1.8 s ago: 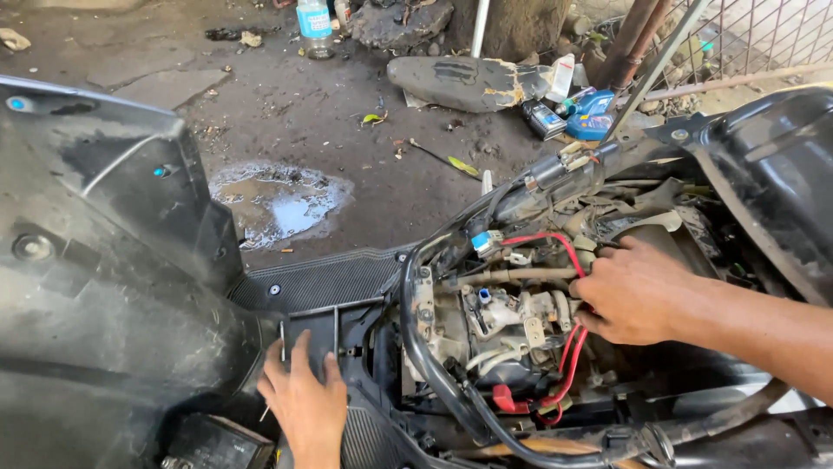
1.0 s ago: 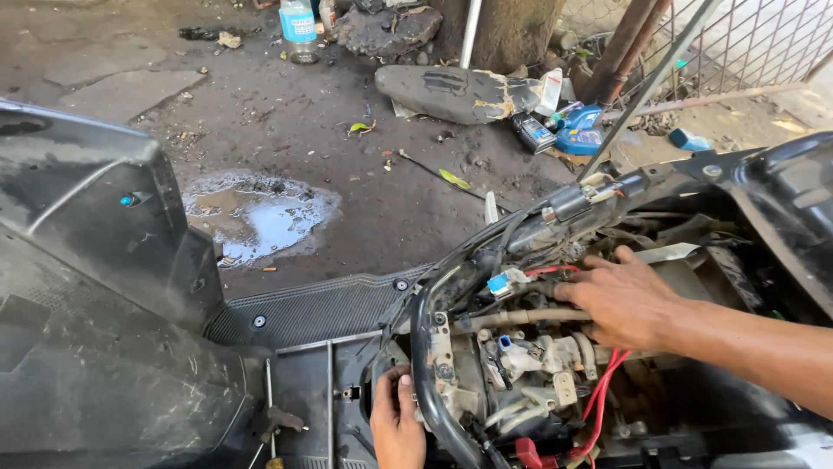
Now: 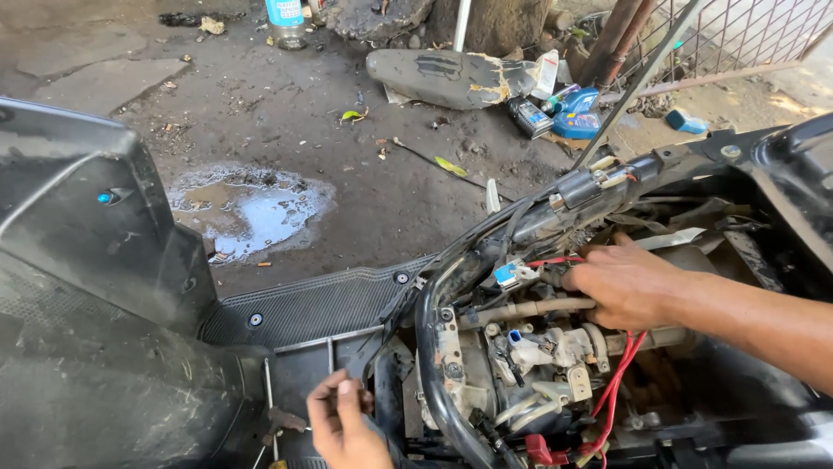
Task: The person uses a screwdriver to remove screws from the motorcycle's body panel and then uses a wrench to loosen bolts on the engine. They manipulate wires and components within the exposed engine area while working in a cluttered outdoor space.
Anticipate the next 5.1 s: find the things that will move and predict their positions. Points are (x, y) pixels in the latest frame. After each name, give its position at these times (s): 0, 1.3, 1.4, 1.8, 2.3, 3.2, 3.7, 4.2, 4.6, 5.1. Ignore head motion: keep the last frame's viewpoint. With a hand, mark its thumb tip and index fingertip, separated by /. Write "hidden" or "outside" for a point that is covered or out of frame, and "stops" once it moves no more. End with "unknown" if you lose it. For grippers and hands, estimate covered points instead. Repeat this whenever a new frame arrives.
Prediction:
left hand: (346, 386)/(347, 377) (394, 338)/(396, 338) (415, 277)/(406, 277) (456, 231)/(432, 245) (456, 236)/(428, 256) (457, 236)/(433, 253) (458, 238)/(434, 254) (455, 249)/(434, 262) (455, 241)/(437, 255) (455, 234)/(432, 246)
right hand: (604, 306)/(578, 297) (619, 313)/(555, 267) (634, 307)/(576, 278) (619, 344)/(600, 326) (621, 356)/(594, 315) (614, 355)/(579, 313) (624, 334)/(596, 305) (622, 358)/(587, 320) (625, 356)/(589, 321) (618, 355)/(585, 328)

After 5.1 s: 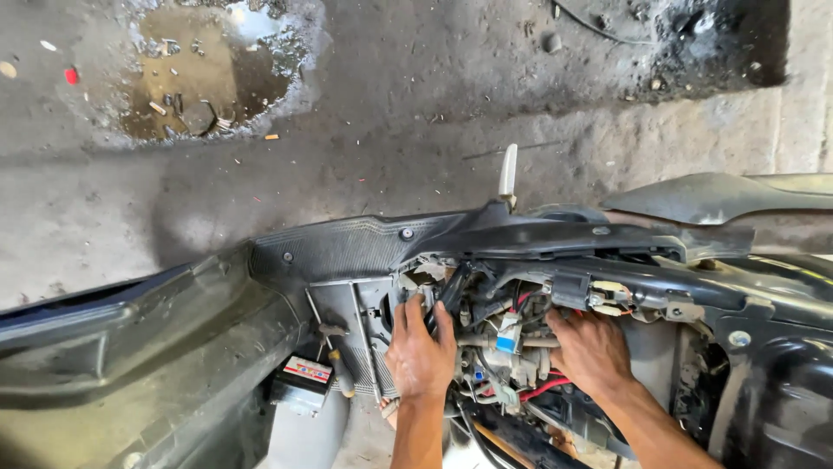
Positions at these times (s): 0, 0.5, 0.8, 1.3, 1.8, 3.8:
left hand: (439, 304)/(421, 295) (441, 304)/(422, 294) (440, 303)/(420, 294) (438, 298)/(423, 288) (440, 297)/(425, 288) (446, 332)/(436, 310)
right hand: (566, 343)/(552, 311) (566, 344)/(549, 311) (571, 347)/(565, 318) (554, 361)/(578, 349) (555, 364)/(580, 388) (592, 389)/(605, 376)

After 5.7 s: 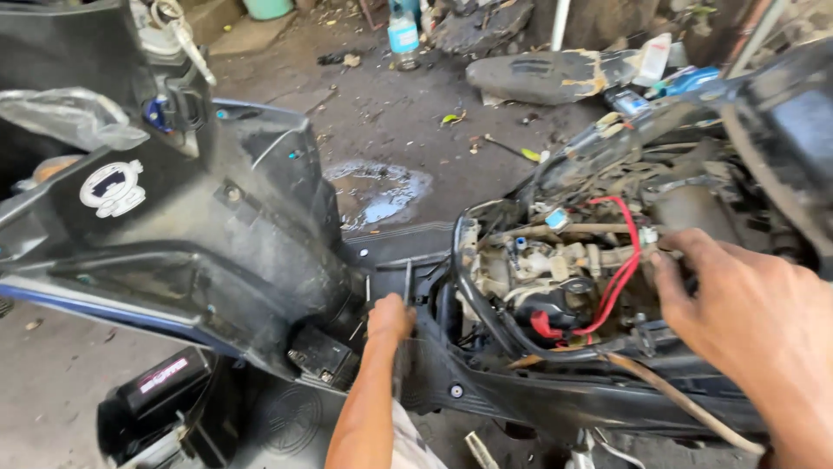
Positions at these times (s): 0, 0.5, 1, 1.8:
metal T-handle socket wrench: (406, 300) (517, 128) (650, 118) (608, 161)
left hand: (414, 310)/(397, 309) (511, 191)/(507, 183) (585, 201)/(585, 205) (557, 220)/(554, 212)
right hand: (663, 265)/(678, 244) (772, 17)/(820, 24) outside (648, 62)/(668, 48)

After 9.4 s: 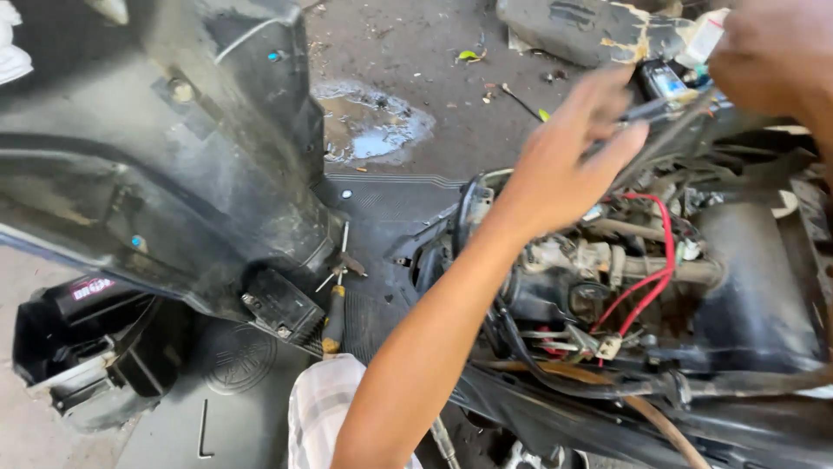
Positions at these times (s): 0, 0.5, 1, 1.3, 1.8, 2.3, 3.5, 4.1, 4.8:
metal T-handle socket wrench: (666, 138) (665, 127) (662, 112) (664, 117) (662, 146) (662, 163) (521, 99) (507, 112) (598, 114)
left hand: (640, 129)/(632, 72) outside/(685, 21) (616, 176)/(653, 139) (659, 178)/(616, 146) (667, 195)/(624, 139) (638, 188)/(638, 169) (532, 145)/(524, 118) (515, 163)/(529, 147) (576, 185)/(589, 161)

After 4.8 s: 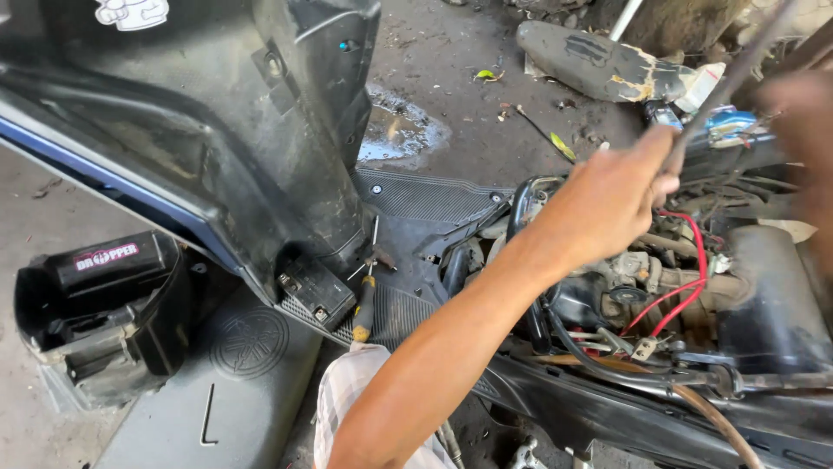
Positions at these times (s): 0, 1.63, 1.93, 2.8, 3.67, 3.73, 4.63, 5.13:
metal T-handle socket wrench: (687, 134) (763, 186) (760, 180) (736, 174) (776, 168) (777, 167) (786, 148) (429, 201)
left hand: (654, 197)/(672, 176) outside outside (693, 218)/(686, 181) (694, 230)/(754, 159) (683, 234)/(746, 170) (680, 212)/(711, 190) (440, 211)/(426, 209)
right hand: (723, 89)/(761, 60) (817, 130)/outside (814, 121)/outside outside/(791, 129) (779, 138)/(824, 116) (778, 139)/(831, 116) (796, 145)/(815, 111) (648, 232)/(663, 234)

